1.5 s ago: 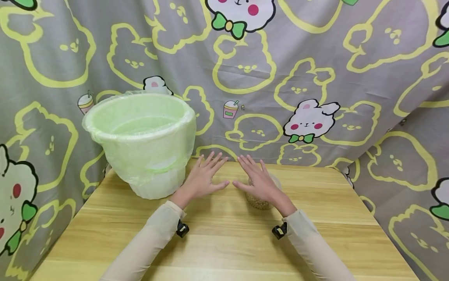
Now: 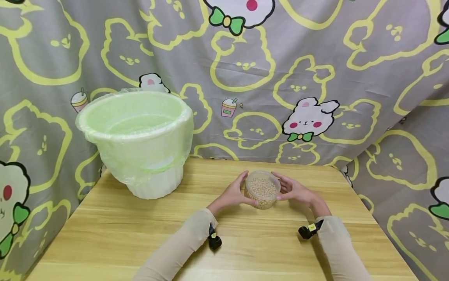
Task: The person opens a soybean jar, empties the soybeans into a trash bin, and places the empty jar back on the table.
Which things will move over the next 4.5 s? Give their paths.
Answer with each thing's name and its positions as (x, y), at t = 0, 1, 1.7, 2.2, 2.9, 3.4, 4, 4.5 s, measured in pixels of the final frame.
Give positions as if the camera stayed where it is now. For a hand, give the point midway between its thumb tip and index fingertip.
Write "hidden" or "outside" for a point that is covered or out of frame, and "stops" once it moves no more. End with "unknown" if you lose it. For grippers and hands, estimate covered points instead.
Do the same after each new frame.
clear round plastic jar: (262, 191) (261, 191) (243, 162) (227, 154) (224, 152) (228, 154) (228, 157) (229, 160)
translucent round lid: (262, 185) (261, 185) (245, 156) (229, 147) (225, 146) (229, 149) (230, 150) (232, 153)
soybeans: (262, 192) (261, 191) (243, 164) (226, 155) (223, 152) (227, 154) (227, 157) (228, 160)
left hand: (254, 187) (256, 190) (238, 160) (226, 152) (222, 151) (226, 155) (227, 157) (228, 159)
right hand: (276, 185) (272, 191) (257, 166) (242, 157) (236, 149) (231, 149) (234, 151) (233, 156)

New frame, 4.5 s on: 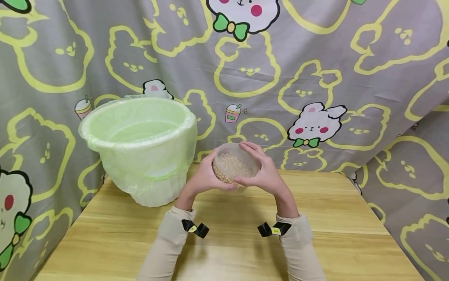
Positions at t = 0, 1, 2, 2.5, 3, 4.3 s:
clear round plastic jar: (234, 168) (228, 171) (218, 158) stops
translucent round lid: (236, 161) (232, 160) (265, 157) (272, 181) (271, 192) (269, 195)
soybeans: (232, 169) (228, 173) (217, 157) stops
left hand: (233, 167) (227, 168) (216, 156) stops
right hand: (238, 163) (237, 160) (270, 157) (274, 177) (274, 188) (272, 195)

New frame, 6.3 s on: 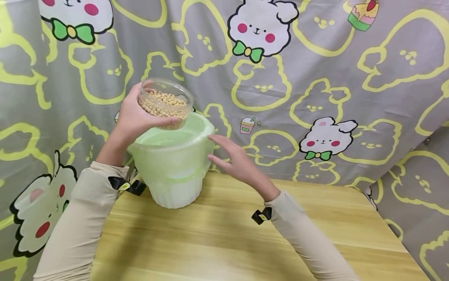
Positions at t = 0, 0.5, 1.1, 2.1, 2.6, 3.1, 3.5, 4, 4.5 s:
clear round plastic jar: (166, 104) (147, 102) (150, 104) (151, 110) (150, 109) (149, 107) (145, 100) stops
soybeans: (164, 105) (147, 104) (149, 107) (154, 115) (152, 116) (155, 116) (152, 111) (151, 113) (155, 116)
left hand: (163, 99) (146, 96) (144, 96) (150, 105) (149, 105) (148, 102) (147, 96) stops
right hand: (208, 147) (187, 152) (187, 151) (185, 145) stops

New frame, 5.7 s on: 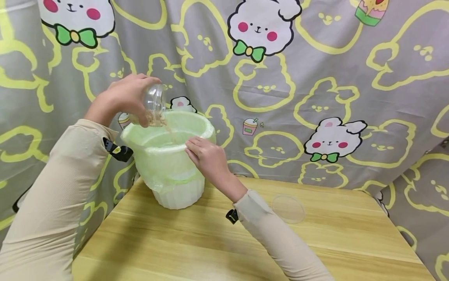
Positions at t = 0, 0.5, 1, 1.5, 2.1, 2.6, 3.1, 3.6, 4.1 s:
clear round plastic jar: (152, 105) (155, 107) (159, 108) (165, 109) (173, 113) (173, 117) (170, 104) (169, 105) (166, 101)
left hand: (152, 101) (155, 104) (158, 104) (163, 108) (169, 110) (169, 113) (167, 103) (166, 102) (164, 98)

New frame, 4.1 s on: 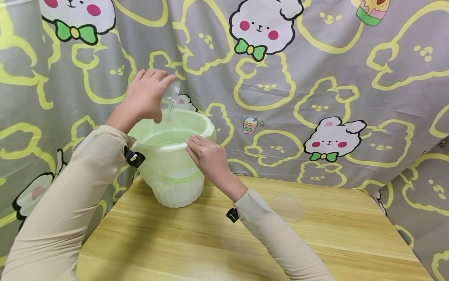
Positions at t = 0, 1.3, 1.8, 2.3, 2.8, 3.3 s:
clear round plastic jar: (168, 99) (212, 114) (238, 155) (239, 180) (240, 194) hidden
left hand: (165, 96) (209, 113) (234, 156) (237, 180) (236, 194) unknown
right hand: (185, 145) (227, 148) (255, 160) (260, 180) (263, 190) unknown

